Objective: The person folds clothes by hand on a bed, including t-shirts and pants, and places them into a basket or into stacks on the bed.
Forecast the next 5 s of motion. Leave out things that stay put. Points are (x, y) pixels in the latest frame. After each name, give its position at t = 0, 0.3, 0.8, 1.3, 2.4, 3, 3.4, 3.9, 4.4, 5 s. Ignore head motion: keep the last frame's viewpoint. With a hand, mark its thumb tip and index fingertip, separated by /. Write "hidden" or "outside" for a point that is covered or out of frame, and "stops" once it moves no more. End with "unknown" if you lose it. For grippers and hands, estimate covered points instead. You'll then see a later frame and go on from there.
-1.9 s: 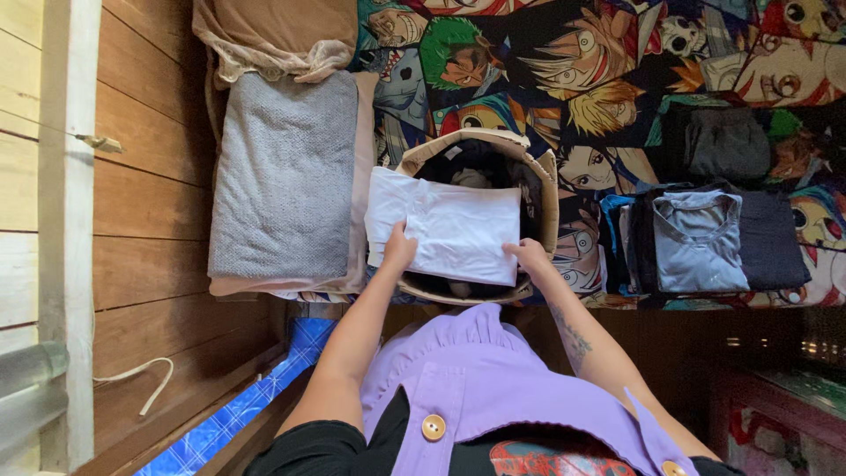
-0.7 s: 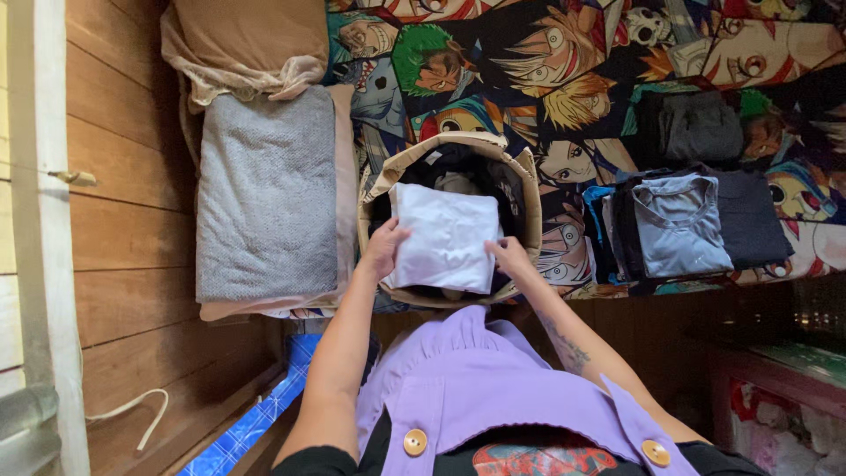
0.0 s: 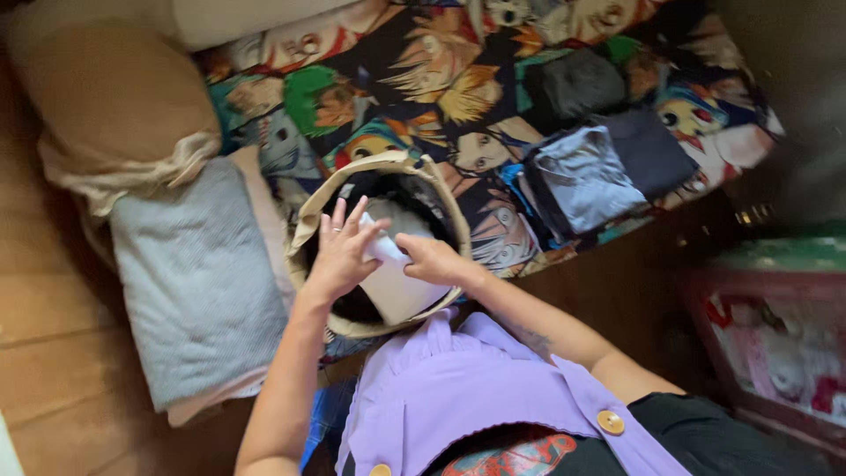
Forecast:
white t-shirt: (397, 275) (462, 265) (667, 185) (652, 81) (647, 131) stops
light gray t-shirt with lettering: (391, 216) (391, 216) (391, 216) (391, 216) (391, 216) (391, 216) (398, 216) (403, 218) (410, 227) (395, 219)
navy blue t-shirt: hidden hidden hidden hidden (442, 254) (408, 261) (377, 316) stops
left hand: (381, 264)/(381, 218) (438, 279)/(435, 252) (648, 156)/(635, 153) (648, 143)/(654, 138) (541, 194)/(542, 185) (374, 227)/(373, 224) (392, 248)/(399, 242) (394, 246)/(402, 239) (381, 234)/(396, 232) (389, 231)/(384, 218)
right hand: (409, 263)/(408, 246) (494, 266)/(478, 246) (759, 149)/(737, 140) (725, 110)/(712, 110) (597, 171)/(593, 150) (448, 246)/(440, 239) (404, 212)/(389, 226) (422, 215)/(414, 221) (434, 208)/(416, 219) (415, 190)/(400, 205)

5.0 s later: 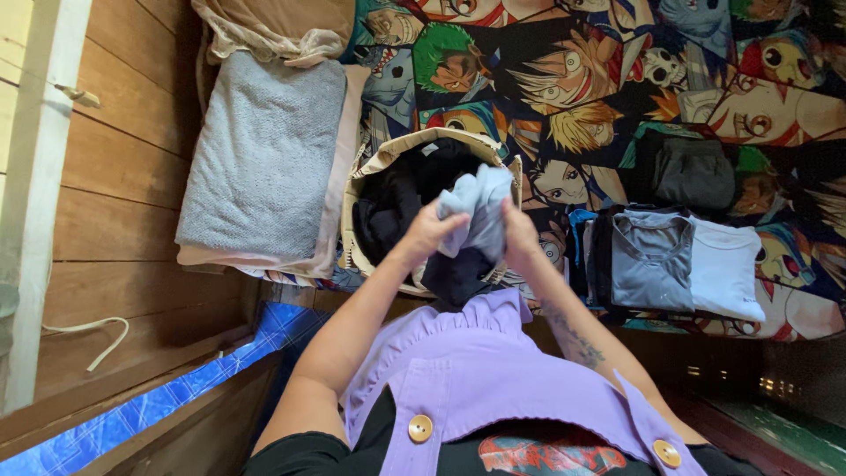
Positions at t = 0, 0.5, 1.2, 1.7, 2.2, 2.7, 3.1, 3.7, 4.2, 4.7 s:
light gray t-shirt with lettering: (476, 212) (448, 216) (457, 235) (503, 234) (442, 235) (435, 236) (471, 233) (765, 288) (779, 254) (729, 258)
left hand: (468, 218)/(468, 205) (321, 234)/(322, 222) (308, 237)/(310, 229) (470, 280)/(472, 255) (395, 232)/(407, 233) (405, 260)/(400, 259) (454, 250)/(467, 246) (752, 270)/(745, 250) (737, 264)/(727, 243) (680, 285)/(674, 253)
right hand: (507, 197)/(484, 202) (608, 206)/(584, 198) (621, 217)/(594, 210) (613, 209)/(592, 204) (455, 222)/(451, 214) (464, 236)/(467, 241) (491, 244)/(486, 240) (796, 299)/(789, 290) (809, 298)/(802, 295) (765, 301)/(758, 305)

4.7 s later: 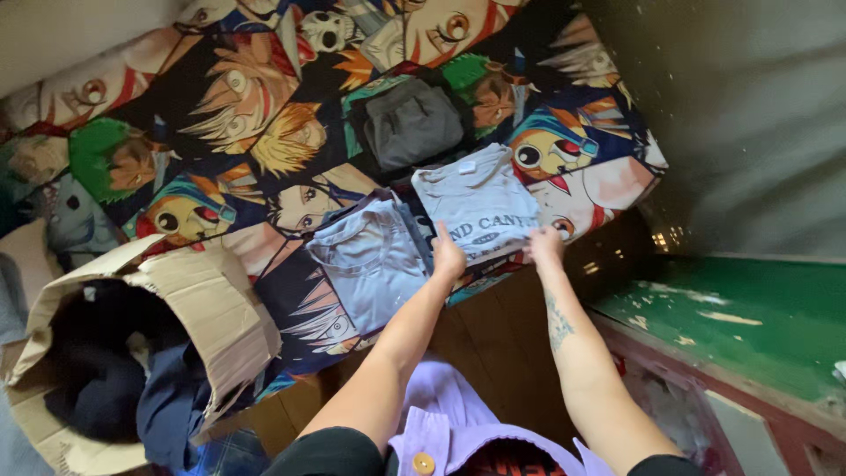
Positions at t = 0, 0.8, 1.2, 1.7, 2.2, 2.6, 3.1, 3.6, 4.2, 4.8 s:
light gray t-shirt with lettering: (477, 204) (448, 235) stops
navy blue t-shirt: (174, 403) (173, 378) (153, 395) (4, 441) outside outside outside outside (171, 345) outside
left hand: (455, 251)/(437, 220) (198, 360)/(148, 347) (93, 407)/(99, 382) outside outside outside outside outside (48, 449)/(61, 431) outside
right hand: (531, 227)/(531, 231) (283, 332)/(276, 310) (175, 370)/(142, 343) (26, 389)/(30, 360) (168, 340)/(169, 325) outside outside (32, 351)/outside (251, 294)/(268, 298) (153, 83)/(174, 100)

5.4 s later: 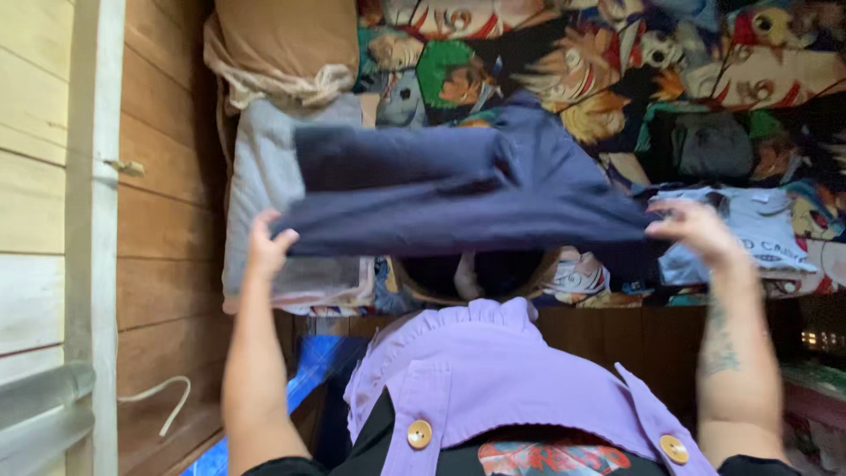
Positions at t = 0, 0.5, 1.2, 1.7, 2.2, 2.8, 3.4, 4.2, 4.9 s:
navy blue t-shirt: (469, 192) (469, 216) (472, 227) (461, 228) (454, 222) (464, 233) (456, 237) (456, 258) (458, 255)
left hand: (295, 230)/(275, 207) (301, 247)/(300, 236) (457, 209)/(467, 193) (490, 196)/(490, 193) (407, 176)/(415, 168) (363, 200)/(369, 196) (336, 249)/(336, 241) (496, 246)/(489, 231) (397, 264)/(390, 261)
right hand: (652, 230)/(650, 209) (637, 260)/(640, 258) (562, 191)/(571, 173) (567, 176)/(561, 180) (569, 189)/(566, 194) (568, 158)/(572, 162) (588, 226)/(599, 212) (577, 246)/(585, 247) (550, 251)/(557, 243)

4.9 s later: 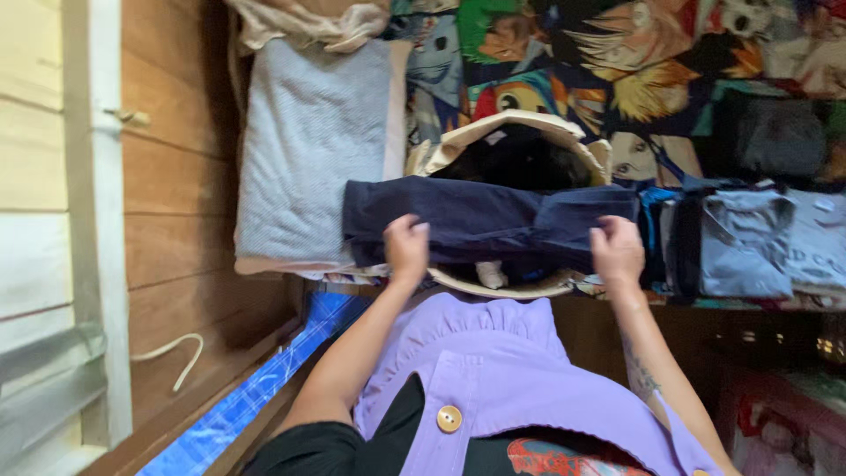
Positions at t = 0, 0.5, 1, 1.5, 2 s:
navy blue t-shirt: (489, 225) (486, 229) (484, 232) (510, 229) (521, 230)
left hand: (422, 228)/(415, 224) (359, 243)/(365, 248) (338, 226)/(336, 222) (428, 215)/(424, 199) (428, 212)/(426, 211)
right hand: (591, 231)/(599, 223) (449, 250)/(445, 242) (455, 265)/(450, 256) (408, 285)/(418, 242) (415, 286)/(428, 259)

